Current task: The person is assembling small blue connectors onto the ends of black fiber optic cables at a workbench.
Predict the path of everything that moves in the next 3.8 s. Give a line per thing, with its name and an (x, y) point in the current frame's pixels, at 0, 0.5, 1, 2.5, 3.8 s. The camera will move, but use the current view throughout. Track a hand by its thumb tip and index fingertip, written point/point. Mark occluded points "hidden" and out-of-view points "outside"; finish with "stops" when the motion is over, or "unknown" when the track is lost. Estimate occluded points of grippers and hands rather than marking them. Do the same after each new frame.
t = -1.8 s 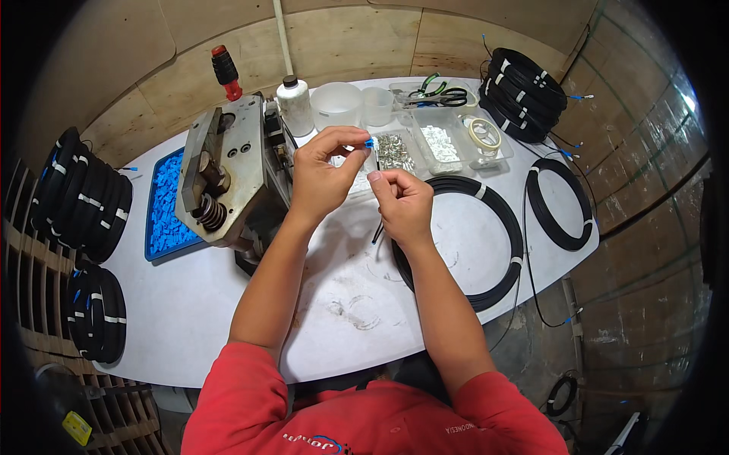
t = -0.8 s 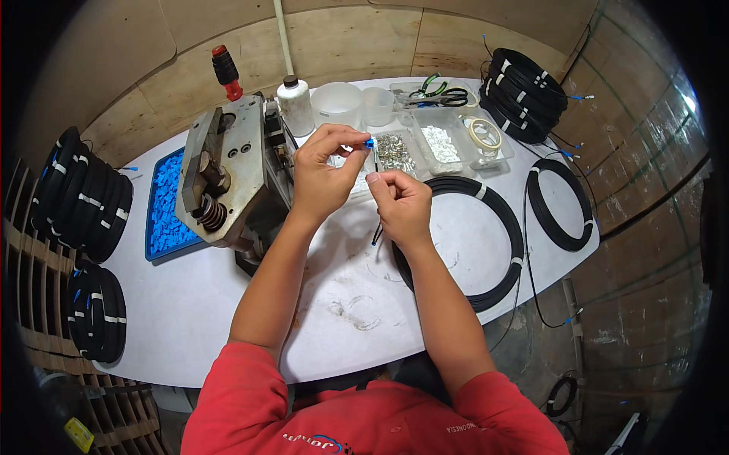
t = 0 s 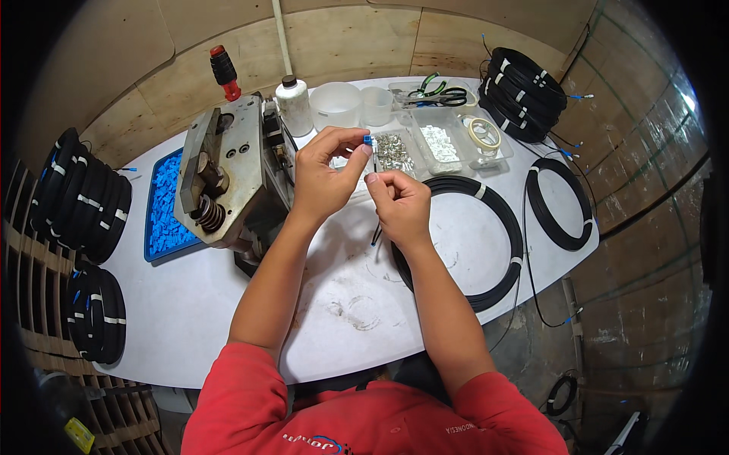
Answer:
left hand: (365, 148)/(365, 136) (358, 139)/(359, 128) (348, 131)/(351, 142) (353, 134)/(353, 130) (374, 158)/(371, 139)

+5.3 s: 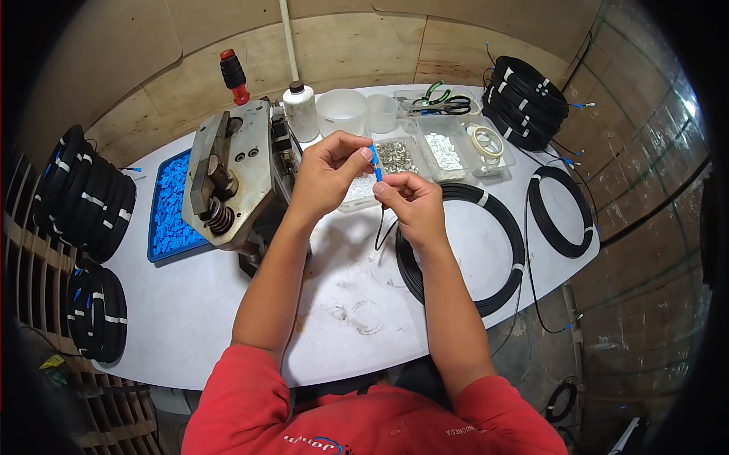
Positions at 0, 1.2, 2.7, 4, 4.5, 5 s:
left hand: (368, 152)/(370, 147) (371, 157)/(387, 160) (353, 141)/(370, 144) (360, 145)/(376, 147) (363, 147)/(379, 148) (365, 150)/(376, 149)
right hand: (377, 187)/(378, 183) (377, 183)/(371, 190) stops

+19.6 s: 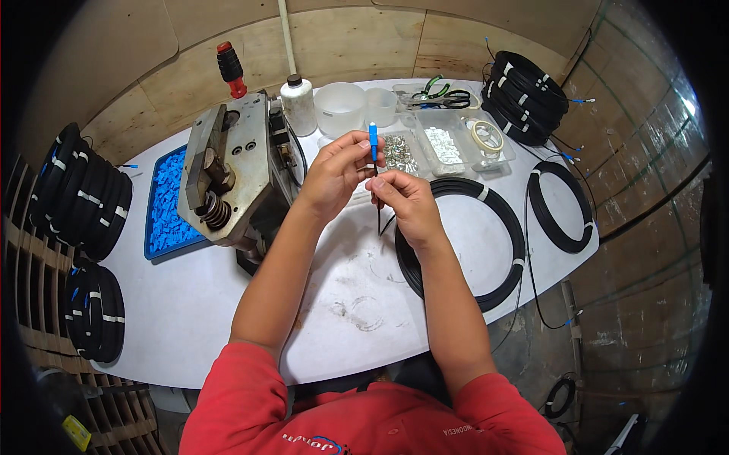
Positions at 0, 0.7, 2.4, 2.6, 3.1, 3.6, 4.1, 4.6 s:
left hand: (363, 143)/(378, 141) (361, 141)/(377, 141) (364, 140)/(376, 142) (367, 142)/(375, 142) (368, 144)/(373, 144) (363, 141)/(379, 138) (365, 141)/(367, 128) (367, 144)/(369, 130)

